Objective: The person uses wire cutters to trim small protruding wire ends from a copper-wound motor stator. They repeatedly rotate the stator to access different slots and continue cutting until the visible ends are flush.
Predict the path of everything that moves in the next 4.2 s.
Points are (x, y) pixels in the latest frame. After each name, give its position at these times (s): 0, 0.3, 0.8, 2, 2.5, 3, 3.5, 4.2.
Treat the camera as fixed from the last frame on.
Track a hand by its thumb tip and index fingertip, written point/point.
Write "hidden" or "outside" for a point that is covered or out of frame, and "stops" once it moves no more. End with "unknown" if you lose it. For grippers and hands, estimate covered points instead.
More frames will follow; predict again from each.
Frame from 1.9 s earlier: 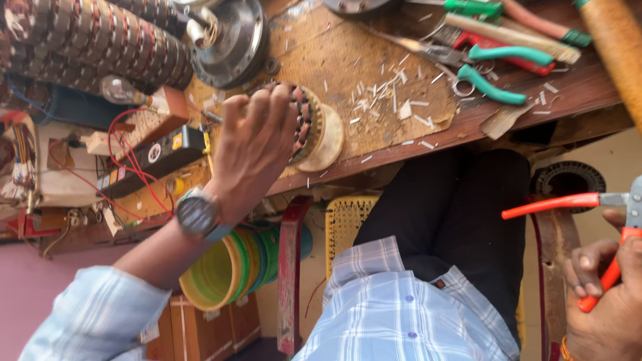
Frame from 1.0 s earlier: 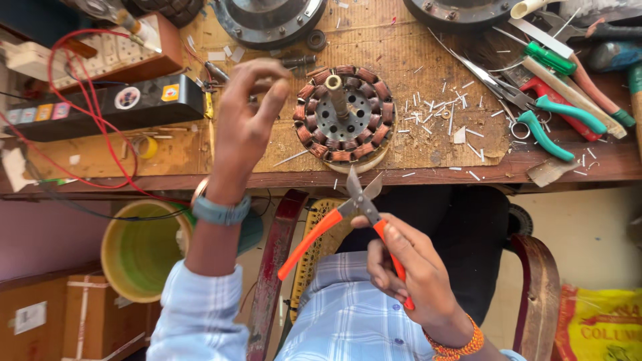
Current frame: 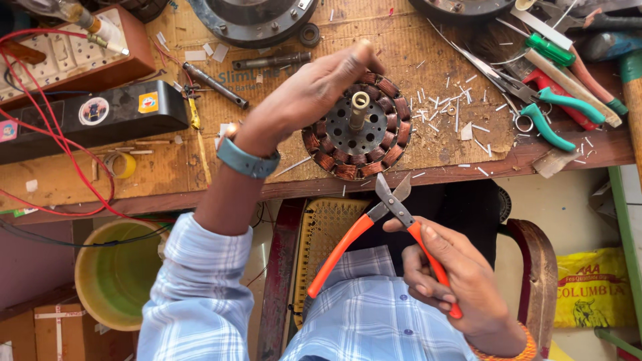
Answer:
orange-handled wire cutters: (391, 204) (393, 206) (388, 223) (384, 215) (383, 222) (382, 221) (378, 217) (373, 209)
copper-wound motor stator: (357, 125) (355, 130) (354, 137) (356, 135) (358, 138) (357, 138) (351, 141) (353, 134)
left hand: (360, 52)/(377, 76) (384, 52)/(378, 71) (364, 53)/(367, 76) (360, 55)/(356, 61) (361, 62)/(354, 63) (359, 61)/(356, 68) (352, 67)/(344, 74) (360, 48)/(360, 50)
right hand: (427, 228)/(389, 232) (437, 226)/(393, 229) (419, 235)/(412, 213) (424, 239)/(398, 243) (414, 253)/(395, 249) (403, 234)/(412, 217) (401, 246)/(407, 220) (389, 230)/(404, 216)

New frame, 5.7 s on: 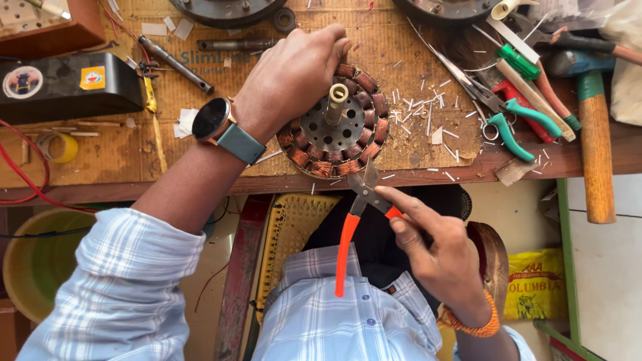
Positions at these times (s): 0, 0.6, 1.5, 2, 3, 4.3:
orange-handled wire cutters: (365, 193) (358, 195) (347, 181) (337, 183) (492, 239) (383, 190)
copper-wound motor stator: (334, 120) (329, 124) (326, 108) stops
left hand: (345, 40)/(338, 42) (353, 44)/(339, 51) (342, 262)/(324, 272) (352, 158)/(308, 42) (374, 207)/(354, 154) (317, 182)/(295, 152)
right hand: (393, 219)/(383, 186) (390, 219)/(379, 192) (357, 227)/(319, 236) (330, 236)/(311, 252) (446, 248)/(423, 241) (412, 225)/(396, 205)

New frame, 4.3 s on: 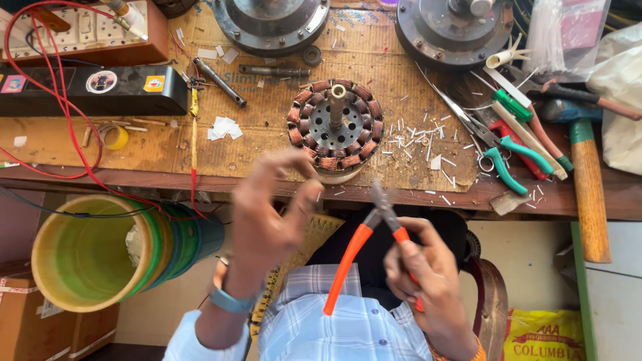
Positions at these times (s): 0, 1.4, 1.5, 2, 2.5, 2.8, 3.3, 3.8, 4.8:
orange-handled wire cutters: (384, 210) (361, 204) (360, 199) (356, 204) (360, 199) (361, 201) (350, 218) (348, 213) (346, 210)
copper-wound motor stator: (336, 122) (339, 132) (338, 129) (337, 132) (338, 132) (339, 135) stops
left hand: (321, 183)/(306, 157) (369, 127)/(371, 53) (368, 125)/(368, 50) (363, 120)/(367, 86) (368, 124)/(370, 90) (367, 121)/(368, 89) (369, 141)/(376, 79) (365, 129)/(370, 95) (367, 131)/(374, 95)
right hand: (408, 244)/(396, 225) (387, 221)/(400, 193) (393, 216)/(396, 201) (384, 234)/(374, 229) (391, 236)/(382, 237) (387, 235)/(380, 237) (355, 234)/(362, 225) (369, 243)/(365, 250) (353, 225)/(369, 208)

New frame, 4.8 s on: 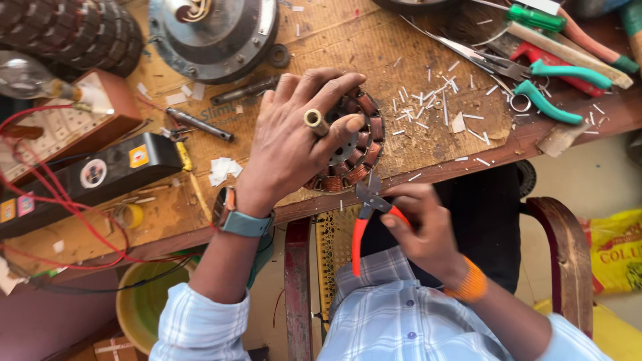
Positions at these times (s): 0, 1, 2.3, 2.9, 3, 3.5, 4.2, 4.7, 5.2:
orange-handled wire cutters: (372, 201) (371, 207) (371, 192) (361, 182) (360, 183) (374, 169) (358, 188) (362, 197) (369, 188)
copper-wound motor stator: (334, 138) (333, 142) (333, 135) (323, 133) (323, 133) (323, 133) (323, 133) (347, 124) (342, 116)
left hand: (364, 122)/(357, 75) (363, 129)/(357, 81) (359, 117)/(359, 79) (279, 199)/(260, 190) (300, 255)/(291, 242) (395, 271)/(386, 279) (345, 183)/(262, 109) (377, 90)/(370, 75) (368, 77)/(360, 66)
right hand: (384, 214)/(395, 190) (402, 236)/(392, 217) (409, 217)/(393, 184) (403, 217)/(385, 178) (403, 217)/(388, 174) (413, 199)/(396, 173) (371, 238)/(342, 248) (356, 257)/(363, 267) (367, 231)/(367, 233)

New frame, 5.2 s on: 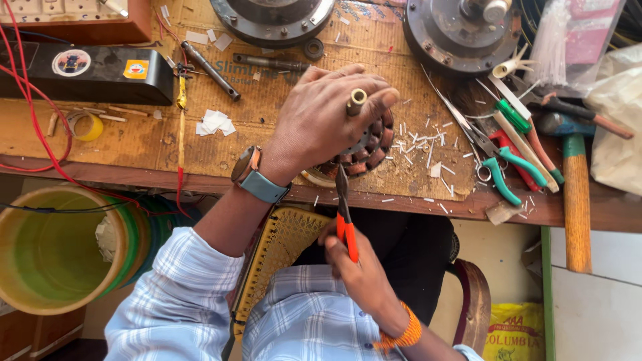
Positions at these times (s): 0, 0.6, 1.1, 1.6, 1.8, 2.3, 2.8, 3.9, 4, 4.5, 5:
orange-handled wire cutters: (343, 201) (410, 277) (471, 184) (394, 218) (404, 215) (366, 202) (362, 202) (350, 201) (351, 203) (343, 218) (344, 196)
left hand: (392, 102)/(383, 92) (368, 94)/(387, 40) (389, 251)/(427, 251) (385, 251)/(381, 257) (375, 237)/(370, 253) (340, 181)/(307, 90) (376, 144)/(381, 96) (370, 133)/(385, 58) (373, 135)/(381, 59) (373, 149)/(378, 66) (373, 132)/(381, 44)
right hand: (327, 238)/(325, 241) (404, 284)/(401, 275) (486, 233)/(452, 226) (402, 248)/(395, 247) (422, 242)/(413, 233) (393, 232)/(369, 227) (395, 233)/(372, 228) (376, 232)/(369, 239) (378, 229)/(371, 236) (359, 253)/(352, 249) (368, 228)/(366, 225)

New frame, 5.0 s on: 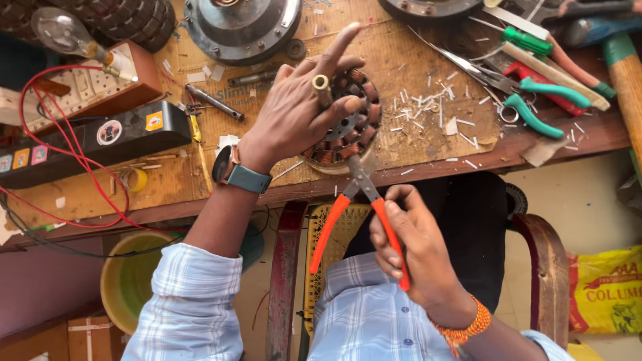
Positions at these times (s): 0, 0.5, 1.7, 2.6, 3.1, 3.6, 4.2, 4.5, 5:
orange-handled wire cutters: (360, 178) (362, 170) (370, 160) (368, 174) (363, 176) (353, 173) (354, 173) (350, 182) (340, 180)
left hand: (366, 108)/(346, 21) (363, 106)/(344, 27) (369, 86)/(378, 48) (368, 103)/(378, 74) (381, 112)/(387, 71) (331, 99)/(308, 50) (349, 270)/(347, 270) (339, 267)/(326, 262) (381, 121)/(350, 2)
right hand: (392, 203)/(390, 201) (391, 194)/(382, 190) (388, 191)/(391, 166) (405, 208)/(399, 178) (402, 204)/(382, 184) (396, 204)/(367, 183) (376, 223)/(350, 201) (359, 217)/(319, 235) (335, 225)/(310, 234)

